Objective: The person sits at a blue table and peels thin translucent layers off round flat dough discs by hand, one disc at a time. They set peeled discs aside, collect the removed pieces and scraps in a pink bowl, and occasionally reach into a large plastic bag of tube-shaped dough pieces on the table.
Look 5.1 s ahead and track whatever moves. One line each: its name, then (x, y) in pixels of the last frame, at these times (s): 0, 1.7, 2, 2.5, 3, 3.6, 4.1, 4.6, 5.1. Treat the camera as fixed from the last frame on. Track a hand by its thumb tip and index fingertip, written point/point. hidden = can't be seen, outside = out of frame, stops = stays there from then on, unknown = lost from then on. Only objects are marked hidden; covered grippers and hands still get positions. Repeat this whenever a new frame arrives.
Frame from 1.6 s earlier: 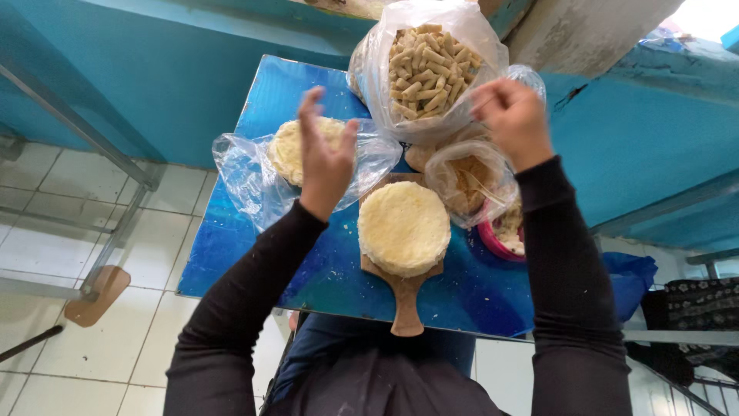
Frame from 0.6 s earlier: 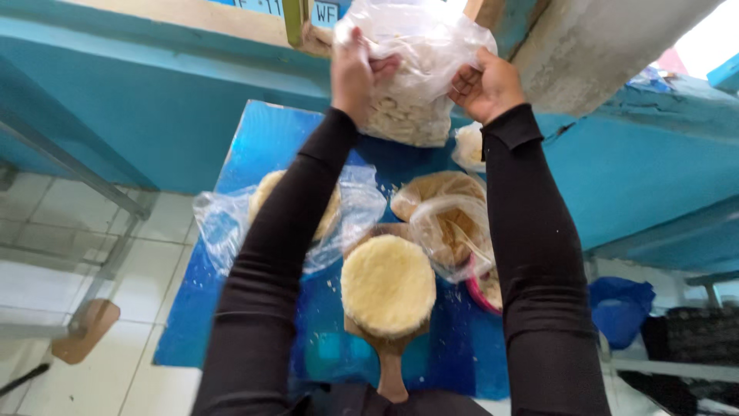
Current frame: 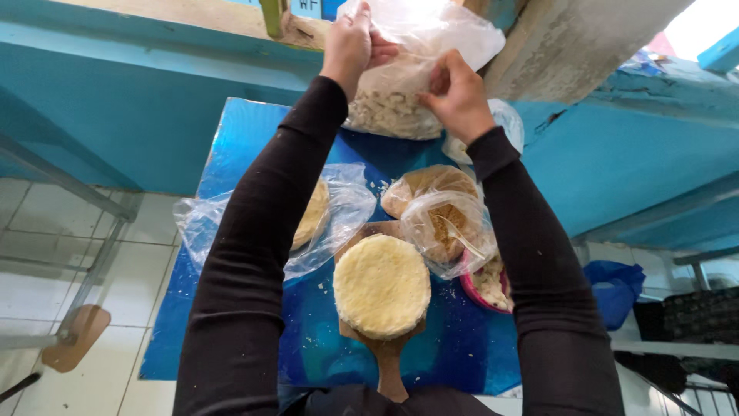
large plastic bag of tube-shaped dough pieces: (406, 69) (382, 83) (408, 92) (411, 92) (406, 91) (401, 106) (399, 112) stops
left hand: outside/(392, 9) (324, 9)/(324, 25) (350, 64)/(347, 82) (403, 45)/(381, 57) (390, 130)/(371, 158) (357, 123)/(368, 132) (344, 146)/(369, 122) (302, 184)/(298, 164) (288, 174)/(249, 161)

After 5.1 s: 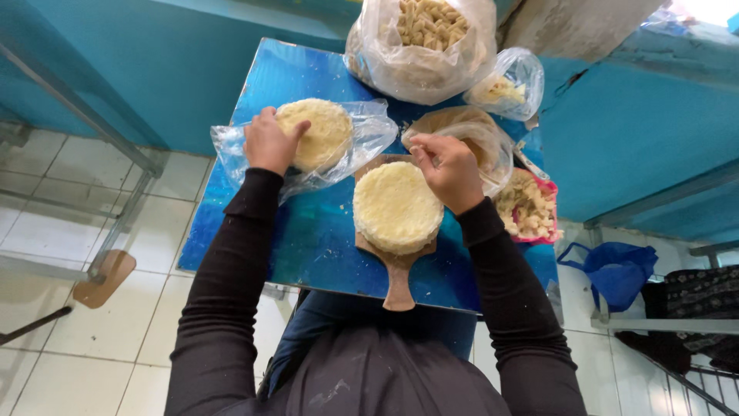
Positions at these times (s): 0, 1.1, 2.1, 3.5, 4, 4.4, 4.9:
stack of round dough discs: (309, 135) (309, 131) (305, 108) (286, 64) (369, 123) (367, 123) (354, 117)
left hand: (311, 122)/(276, 108) (285, 99)/(283, 91) (274, 97)/(277, 65) (249, 66)/(270, 45) (328, 118)/(368, 112) (332, 120)/(369, 113) (316, 114)/(355, 104)
right hand: (414, 148)/(413, 139) (378, 200)/(372, 165) (380, 200)/(372, 169) (399, 170)/(398, 147) (412, 176)/(418, 171) (415, 173)/(421, 173) (402, 187)/(407, 181)

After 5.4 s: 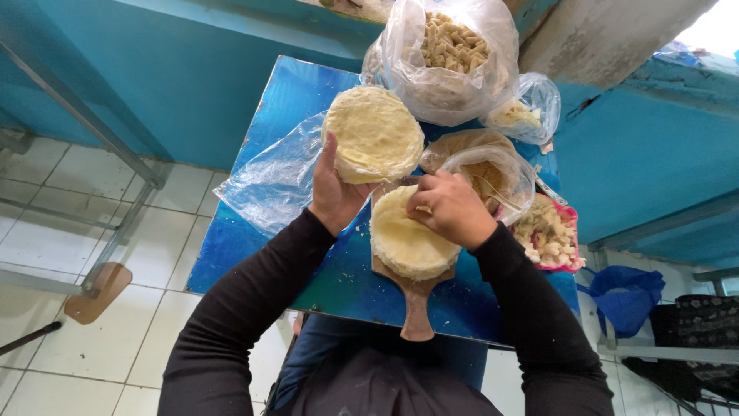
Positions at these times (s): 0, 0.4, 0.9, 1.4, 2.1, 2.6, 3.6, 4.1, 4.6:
stack of round dough discs: (373, 134) (366, 131) (366, 134) (364, 130) (398, 148) (404, 152) (418, 180) (415, 183) (406, 181)
thin round dough sheet: hidden hidden hidden hidden hidden hidden hidden (426, 197) (462, 160)
left hand: (326, 131)/(367, 121) (318, 130)/(359, 119) (317, 130)/(359, 119) (316, 129)/(358, 118) (382, 182)/(396, 156) (397, 200)/(397, 159) (400, 195)/(412, 177) (396, 190)/(411, 176) (376, 173)/(398, 164)
right hand: (411, 215)/(412, 212) (410, 190)/(405, 187) (419, 195)/(423, 192) (388, 218)/(383, 209) (406, 191)/(407, 179) (409, 194)/(411, 186) (411, 204)/(414, 183) (434, 178)/(432, 175) (502, 131)/(497, 129)

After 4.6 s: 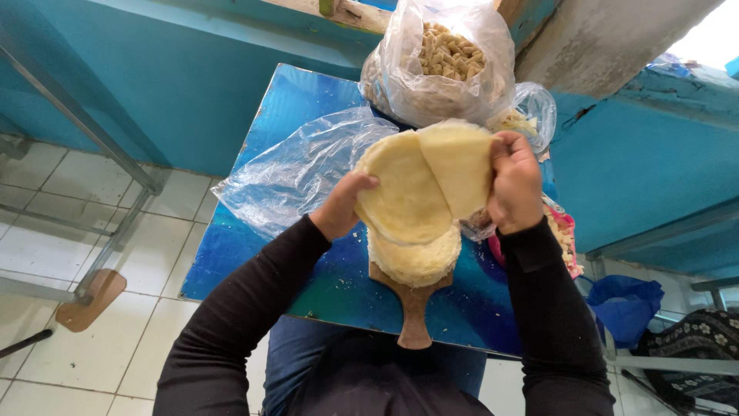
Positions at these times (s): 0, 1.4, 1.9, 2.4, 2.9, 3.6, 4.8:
stack of round dough discs: (404, 188) (341, 156) stops
thin round dough sheet: (460, 168) (434, 214) (425, 211) (423, 204) (410, 205) (411, 199) (401, 209)
left hand: (374, 180)/(396, 171) (393, 184)/(416, 182) (409, 203)/(415, 193) (423, 236)/(410, 222) (399, 201)/(397, 191) (399, 199)/(386, 177) (384, 171)/(393, 175)
right hand: (499, 139)/(494, 137) (427, 180)/(437, 152) (433, 201)/(443, 199) (422, 186)/(423, 188) (418, 201)/(417, 196) (417, 182)/(410, 183) (417, 182)/(405, 186)

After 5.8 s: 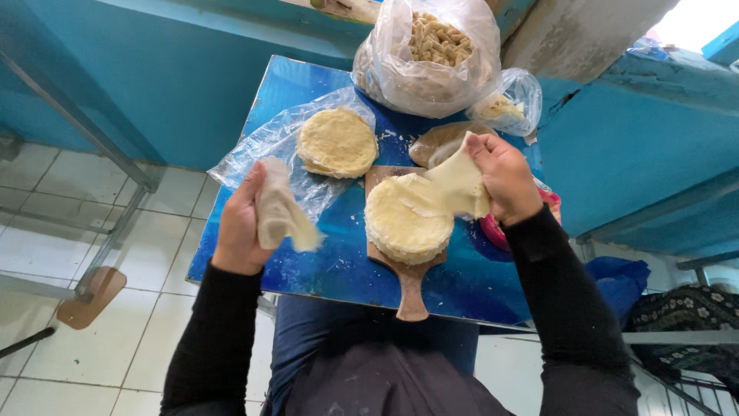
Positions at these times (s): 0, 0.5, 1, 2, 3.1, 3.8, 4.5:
thin round dough sheet: (453, 187) (414, 236) (415, 225) (408, 214) hidden hidden hidden
thin round dough sheet: (283, 211) (281, 229) (305, 231) (359, 218) (409, 210) stops
left hand: (255, 163)/(280, 166) (278, 184)/(288, 191) (307, 192)/(310, 201) (392, 189)/(386, 191) (392, 251)/(402, 244) (340, 168)/(332, 172) (345, 159)/(340, 162)
right hand: (469, 137)/(459, 146) (403, 202)/(402, 196) (405, 210)/(408, 211) (407, 220)/(401, 173) (453, 228)/(435, 221) (437, 228)/(428, 211) (431, 230)/(423, 213)

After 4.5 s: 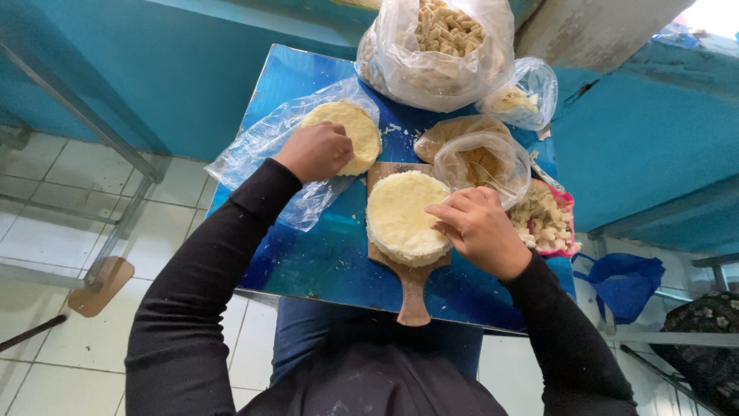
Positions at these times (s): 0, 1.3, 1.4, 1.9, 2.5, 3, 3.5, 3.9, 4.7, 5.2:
layered round dough disc: hidden (291, 75) (299, 76) (400, 153) (402, 210) (409, 228) (403, 234) (403, 238) (332, 233) (293, 231)
thin round dough sheet: hidden hidden hidden hidden hidden hidden (424, 242) (420, 234) (431, 236) (439, 154)
left hand: (349, 153)/(344, 156) (259, 47)/(282, 35) (261, 50)/(280, 36) (379, 153)/(386, 143) (370, 205)/(398, 190) (398, 252)/(403, 212) (375, 234)/(400, 222) (386, 245)/(410, 233) (278, 218)/(307, 200) (246, 226)/(269, 203)
right hand: (436, 229)/(428, 211) (422, 229)/(419, 216) (420, 220)/(418, 206) (407, 175)/(410, 141) (405, 191)/(421, 180) (411, 238)/(415, 232) (447, 219)/(435, 213) (434, 231)/(416, 216) (477, 206)/(459, 208) (431, 197)/(429, 187)

